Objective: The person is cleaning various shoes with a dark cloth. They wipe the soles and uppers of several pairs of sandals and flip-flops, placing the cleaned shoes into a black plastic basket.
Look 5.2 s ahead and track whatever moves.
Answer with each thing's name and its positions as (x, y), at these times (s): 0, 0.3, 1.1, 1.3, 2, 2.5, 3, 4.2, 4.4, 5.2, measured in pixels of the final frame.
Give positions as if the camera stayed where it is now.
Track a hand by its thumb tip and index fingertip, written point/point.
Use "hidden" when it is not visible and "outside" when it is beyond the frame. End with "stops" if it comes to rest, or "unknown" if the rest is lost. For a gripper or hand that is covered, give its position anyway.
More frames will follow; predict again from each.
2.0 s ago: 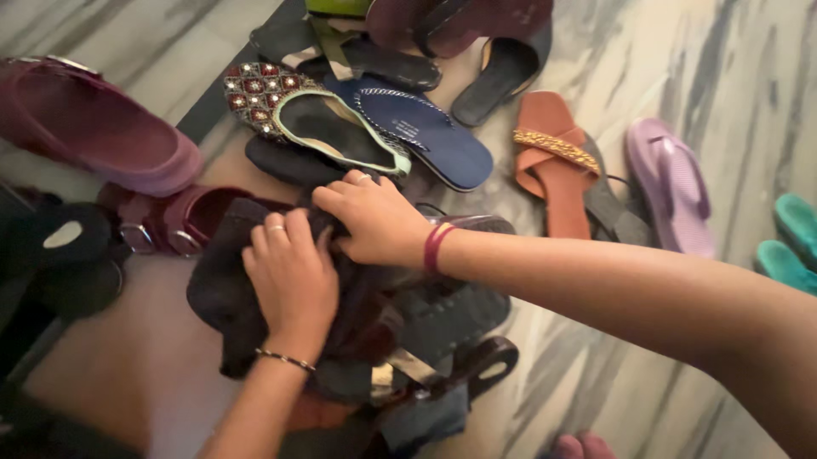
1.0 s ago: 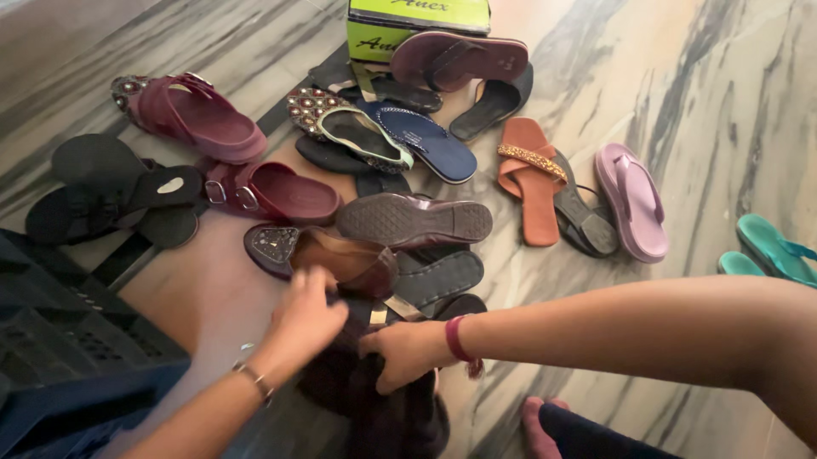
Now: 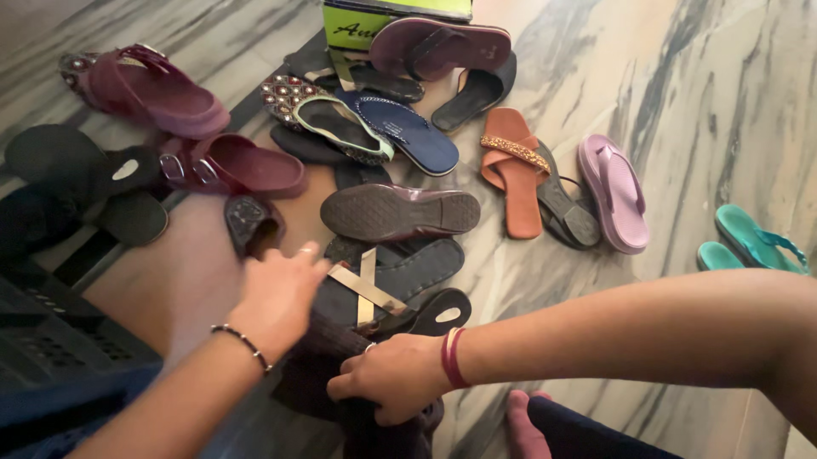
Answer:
dark cloth: (351, 411) (369, 414) (379, 386) (379, 398) (385, 411) (347, 324) (354, 289) (391, 233) (403, 222) (438, 200)
brown flat with studded toe: (258, 242) (225, 254) (231, 265) stops
navy blue flip-flop: hidden hidden (316, 213) (261, 139) (272, 239) (256, 269) (277, 234) stops
navy blue flip-flop: (402, 130) (402, 130) (402, 130) (402, 130) (402, 130) (402, 130) (402, 130) (376, 100) (387, 98) (395, 143)
black sandal with gold cross straps: (383, 283) (383, 283) (406, 274) (391, 282) (394, 291) (432, 283) stops
left hand: (299, 307)/(315, 275) (296, 287)/(291, 267) (311, 227)/(305, 221) (243, 181)/(234, 175) (363, 313)/(359, 287) (277, 198)/(261, 161) (220, 183)/(210, 146) (401, 131)/(396, 106) (399, 128)/(387, 117) (484, 163)/(454, 143)
right hand: (386, 419)/(337, 398) (387, 397)/(345, 385) (375, 336)/(354, 327) (385, 349)/(367, 337) (400, 372)/(379, 360) (314, 212)/(298, 196) (328, 167)/(322, 152) (430, 120)/(432, 111) (427, 113)/(424, 111) (458, 127)/(452, 128)

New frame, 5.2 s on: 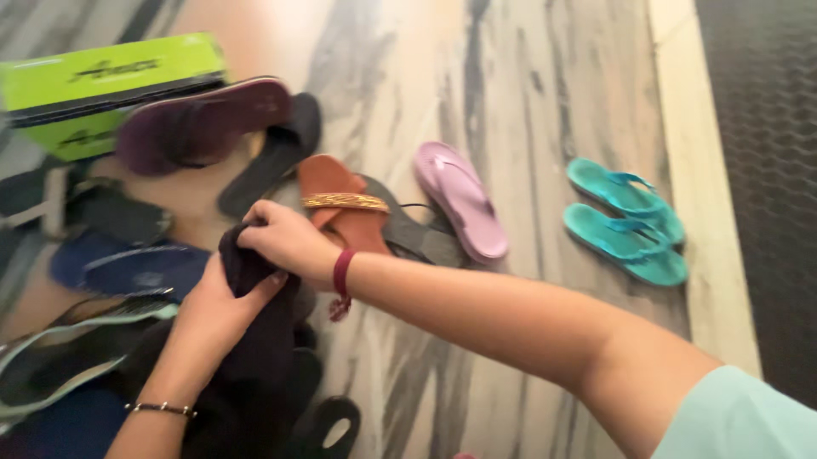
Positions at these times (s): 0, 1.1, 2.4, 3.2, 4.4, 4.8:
dark cloth: (249, 338) (340, 312) (343, 325) outside outside (90, 441)
lilac flip-flop: (460, 201) (460, 201) (327, 132) outside outside outside
left hand: (281, 276)/(246, 254) (370, 272)/(343, 257) (348, 246)/(347, 228) outside outside outside
right hand: (238, 237)/(241, 230) (382, 235)/(405, 184) (358, 183)/(362, 114) outside outside outside

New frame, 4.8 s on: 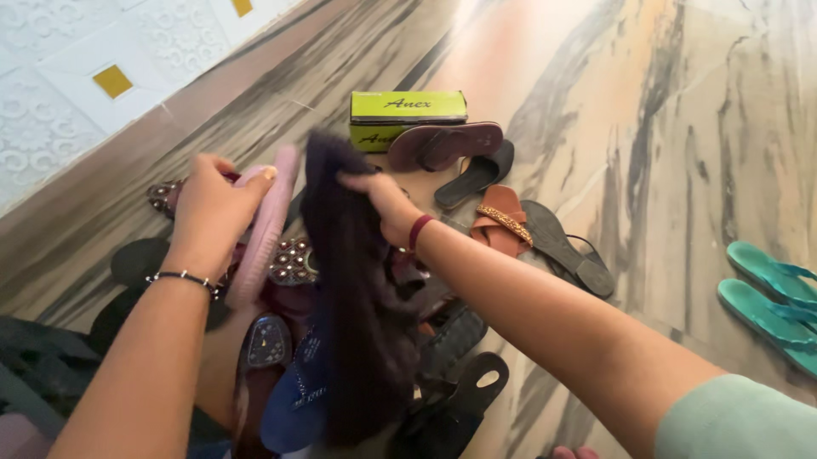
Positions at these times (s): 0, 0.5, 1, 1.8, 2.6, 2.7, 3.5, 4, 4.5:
dark cloth: (355, 280) (271, 243) (356, 281) (355, 284) (354, 282) (352, 284) (291, 296) (340, 347) outside
lilac flip-flop: (263, 227) (260, 275) (328, 227) (327, 228) (323, 224) (325, 225) (228, 274) (229, 321) outside
left hand: (270, 176)/(242, 176) (214, 176)/(219, 174) (303, 172)/(306, 171) (314, 181)/(321, 181) (289, 180)/(300, 166) (293, 185)/(284, 147) (174, 224)/(192, 211) (153, 246)/(189, 210) outside/(107, 285)
right hand: (337, 179)/(325, 184) (267, 253)/(277, 209) (342, 135)/(334, 133) (364, 123)/(379, 130) (315, 192)/(301, 185) (317, 198)/(305, 182) (255, 256)/(238, 213) (279, 271)/(234, 235) (237, 439)/(84, 440)

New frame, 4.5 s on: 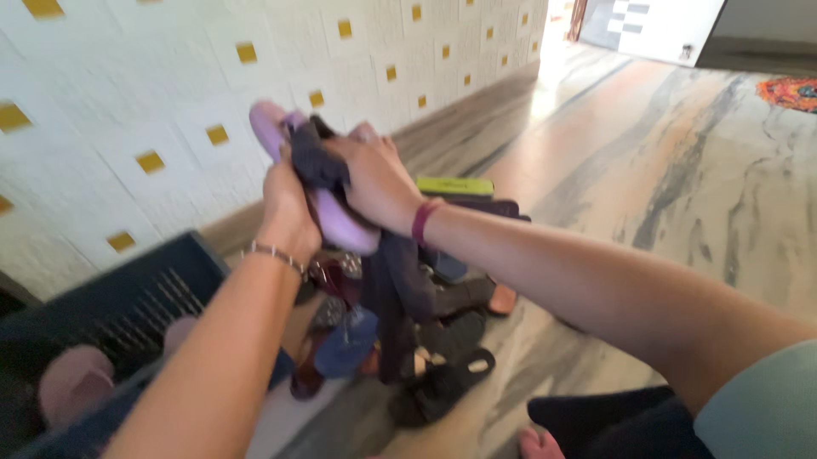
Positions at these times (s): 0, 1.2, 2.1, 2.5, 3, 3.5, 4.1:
dark cloth: (383, 255) (286, 240) (222, 199) (218, 209) (216, 218) (207, 207) (212, 234)
lilac flip-flop: (314, 189) (237, 187) (201, 221) (202, 245) (189, 223) (199, 243) (187, 235)
left hand: (282, 145)/(313, 145) (197, 159)/(227, 147) (195, 222)/(217, 209) (189, 236)/(218, 224) (178, 239)/(222, 223) (182, 245)/(214, 234) (168, 243)/(198, 225)
right hand: (344, 176)/(314, 153) (230, 166)/(194, 156) (225, 239)/(197, 211) (209, 241)/(186, 220) (214, 276)/(207, 242) (197, 242)/(182, 224) (221, 278)/(202, 261)

